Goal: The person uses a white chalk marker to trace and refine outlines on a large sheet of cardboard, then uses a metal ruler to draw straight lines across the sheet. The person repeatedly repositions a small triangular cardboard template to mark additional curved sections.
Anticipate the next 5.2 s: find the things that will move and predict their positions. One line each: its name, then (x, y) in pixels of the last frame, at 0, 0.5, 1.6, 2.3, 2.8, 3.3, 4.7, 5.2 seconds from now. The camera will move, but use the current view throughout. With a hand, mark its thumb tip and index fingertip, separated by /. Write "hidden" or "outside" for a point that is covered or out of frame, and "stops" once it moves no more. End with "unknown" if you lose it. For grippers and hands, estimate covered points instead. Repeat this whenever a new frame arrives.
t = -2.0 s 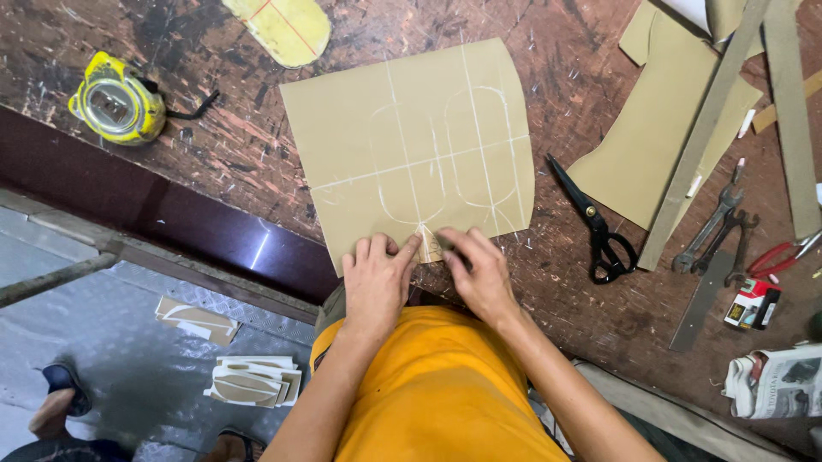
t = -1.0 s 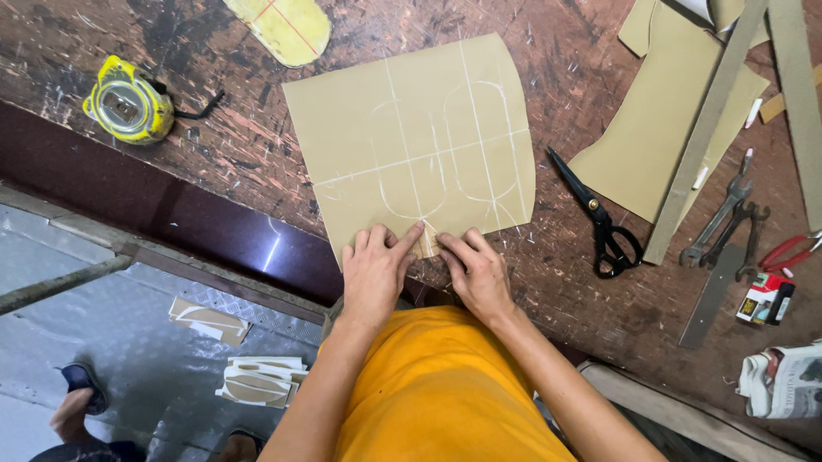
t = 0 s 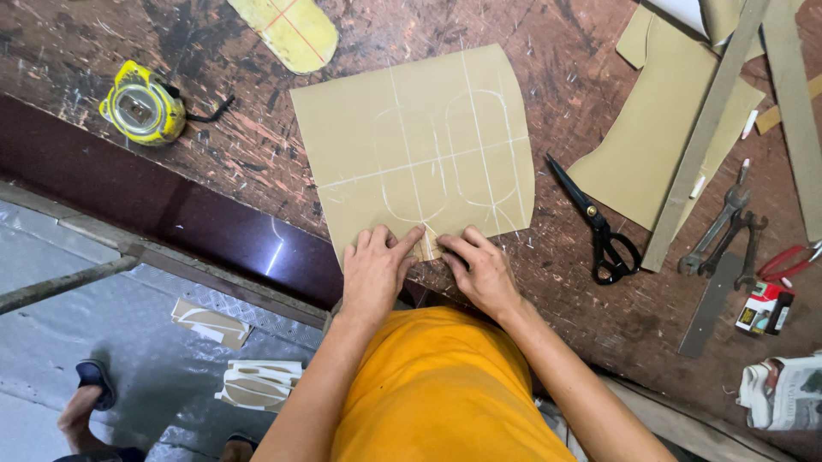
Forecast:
left hand: (412, 263)/(421, 227) (412, 262)/(422, 228) (415, 273)/(424, 238) (418, 273)/(426, 233) (419, 274)/(424, 237) (418, 273)/(427, 235) (424, 272)/(425, 235) (462, 265)/(440, 236)
right hand: (445, 256)/(439, 239) (481, 230)/(474, 218) (466, 244)/(459, 231) (441, 222)/(433, 210) (446, 230)/(438, 225) (463, 262)/(460, 258) (447, 252)/(437, 231) (452, 249)/(436, 229)

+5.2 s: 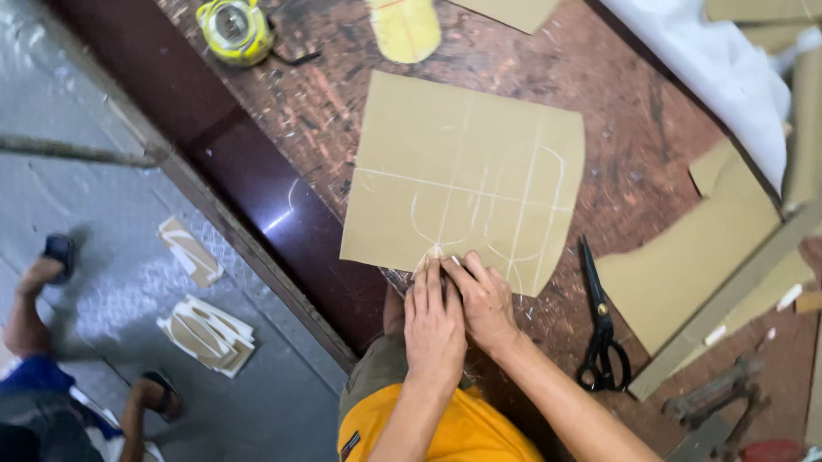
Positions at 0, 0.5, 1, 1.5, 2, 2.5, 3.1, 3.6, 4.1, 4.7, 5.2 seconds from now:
small triangular cardboard template: (432, 257) (439, 262) (440, 263) (443, 263) (443, 263) (442, 266) (446, 266) (448, 270) (448, 262) stops
white chalk marker: (456, 262) (466, 244) (450, 245) (454, 242) (459, 239) (450, 244) (438, 256) (448, 244) (457, 233) (442, 250) (428, 259)
left hand: (455, 305)/(446, 267) (465, 303)/(446, 264) (472, 302)/(450, 265) (477, 300)/(454, 269) (475, 302)/(452, 266) (478, 302)/(457, 276) (485, 307)/(465, 282) (489, 306)/(468, 273) (482, 303)/(461, 268) (486, 304)/(465, 275) (493, 310)/(472, 276)
right hand: (451, 285)/(445, 259) (476, 254)/(465, 238) (459, 245)/(452, 237) (462, 243)/(457, 236) (467, 237)/(466, 232) (455, 238)/(455, 233) (445, 255)/(439, 249) (446, 265)/(432, 266) (464, 232)/(456, 223) (451, 246)/(445, 242) (439, 254)/(432, 252)

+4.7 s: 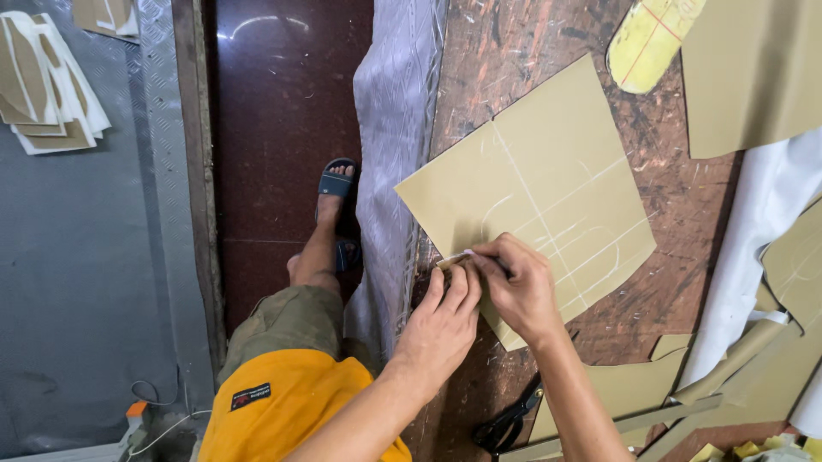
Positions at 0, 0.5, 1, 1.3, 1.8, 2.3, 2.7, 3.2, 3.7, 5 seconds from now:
large tan sheet with chalk outlines: (536, 203) (536, 203) (536, 203) (536, 203) (536, 203) (500, 212) (474, 205) (669, 335) (564, 203) (532, 226)
small triangular cardboard template: (453, 263) (449, 263) (438, 278) (431, 287) (400, 355) (421, 340) (402, 359) (432, 350) (442, 370) (455, 325)
white chalk marker: (467, 253) (448, 249) hidden hidden hidden hidden hidden hidden hidden hidden
left hand: (459, 325)/(458, 285) (455, 331)/(459, 289) (432, 287)/(460, 246) (417, 289)/(438, 276) (412, 357)/(425, 336) (579, 149)/(606, 129) (555, 225)/(573, 215) (764, 323)/(804, 235) (432, 142)/(448, 95) (501, 222)/(534, 217)
right hand: (479, 256)/(479, 249) (462, 254)/(457, 247) (537, 356)/(514, 372) (465, 388)/(457, 368) (414, 353)/(412, 345) (444, 328)/(432, 324) (428, 360)/(421, 354) (457, 351)/(451, 344) (468, 362)/(474, 353) (473, 324)/(494, 315)

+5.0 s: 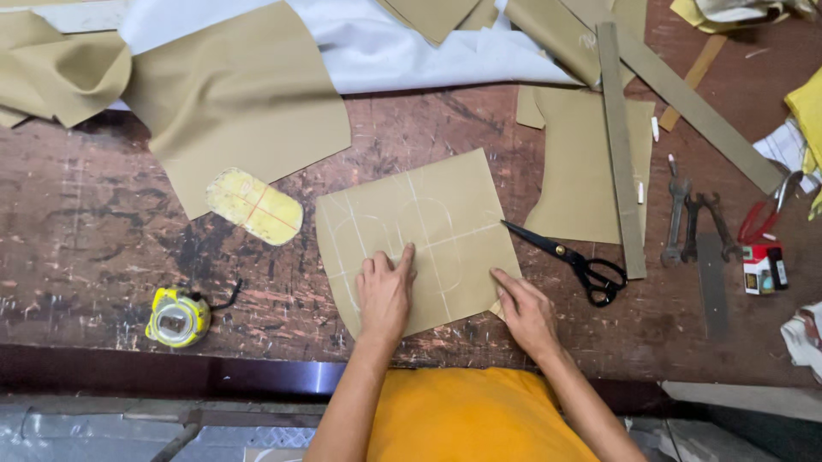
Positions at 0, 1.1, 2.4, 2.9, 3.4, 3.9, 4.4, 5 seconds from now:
small triangular cardboard template: (498, 309) (498, 309) (449, 324) (446, 309) stops
left hand: (412, 274)/(409, 243) (411, 280)/(402, 232) (445, 340)/(436, 326) (437, 329)/(437, 304) (439, 327)/(440, 300) stops
right hand: (500, 292)/(494, 270) (499, 290)/(494, 271) (459, 328)/(457, 316) (457, 316)/(459, 301) (458, 315)/(460, 299) (459, 313)/(462, 297) (463, 321)/(452, 299) (465, 317)/(452, 298)

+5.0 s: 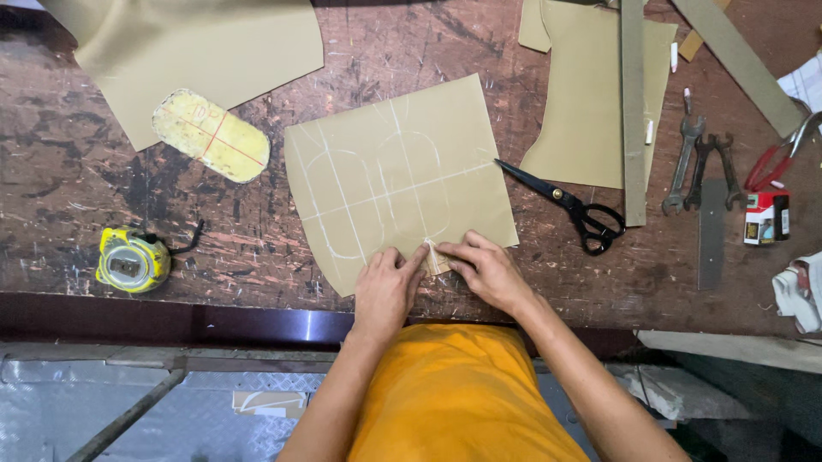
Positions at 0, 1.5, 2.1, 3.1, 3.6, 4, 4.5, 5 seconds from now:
white chalk marker: hidden hidden (453, 224) hidden hidden (432, 232) (442, 240) (453, 248)
left hand: (423, 273)/(426, 244) (418, 277)/(420, 243) (436, 273)/(424, 241) (435, 275)/(426, 241) (433, 277)/(425, 239) (434, 276)/(428, 240) (435, 275)/(428, 238) (440, 273)/(426, 245)
right hand: (451, 266)/(438, 245) (456, 274)/(436, 258) (453, 230)/(452, 231) (461, 249)/(452, 246) (468, 257)/(461, 252) (439, 234)/(433, 229) (485, 274)/(479, 271) (453, 265)/(441, 253)

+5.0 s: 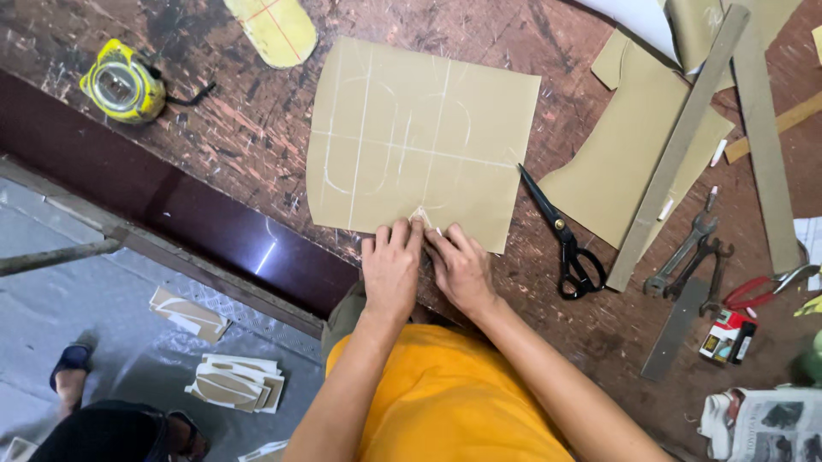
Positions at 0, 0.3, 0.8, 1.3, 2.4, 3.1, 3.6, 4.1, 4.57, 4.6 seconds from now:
small triangular cardboard template: (421, 221) (422, 220) (422, 228) (424, 225) (426, 234) (428, 224) (428, 222) (451, 259) (472, 293) (477, 288)
white chalk marker: (439, 232) (438, 224) (435, 208) (428, 210) (417, 223) (415, 188) (465, 186) hidden hidden hidden
left hand: (416, 251)/(416, 218) (428, 255)/(421, 224) (439, 262)/(427, 227) (448, 257)/(428, 224) (469, 257)/(446, 238) (466, 254)/(438, 223) (464, 254)/(437, 221) (442, 255)/(434, 240) (471, 308)/(457, 285) (468, 305)/(456, 283)
right hand: (432, 249)/(427, 232) (437, 249)/(432, 232) (444, 211)/(434, 202) (437, 207)/(431, 201) (426, 218)/(420, 216) (423, 183)/(421, 181) (473, 175)/(467, 178) (539, 259)/(523, 258) (488, 282)/(482, 282) (490, 278)/(485, 279)

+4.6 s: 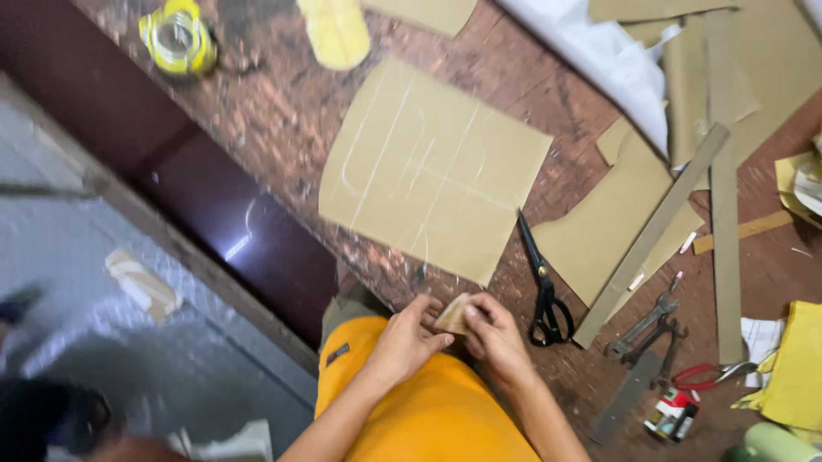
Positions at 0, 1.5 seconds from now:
small triangular cardboard template: (453, 316) (356, 229)
left hand: (442, 330)/(435, 306) (338, 229)/(356, 177)
right hand: (467, 310)/(462, 309) (366, 237)/(373, 231)

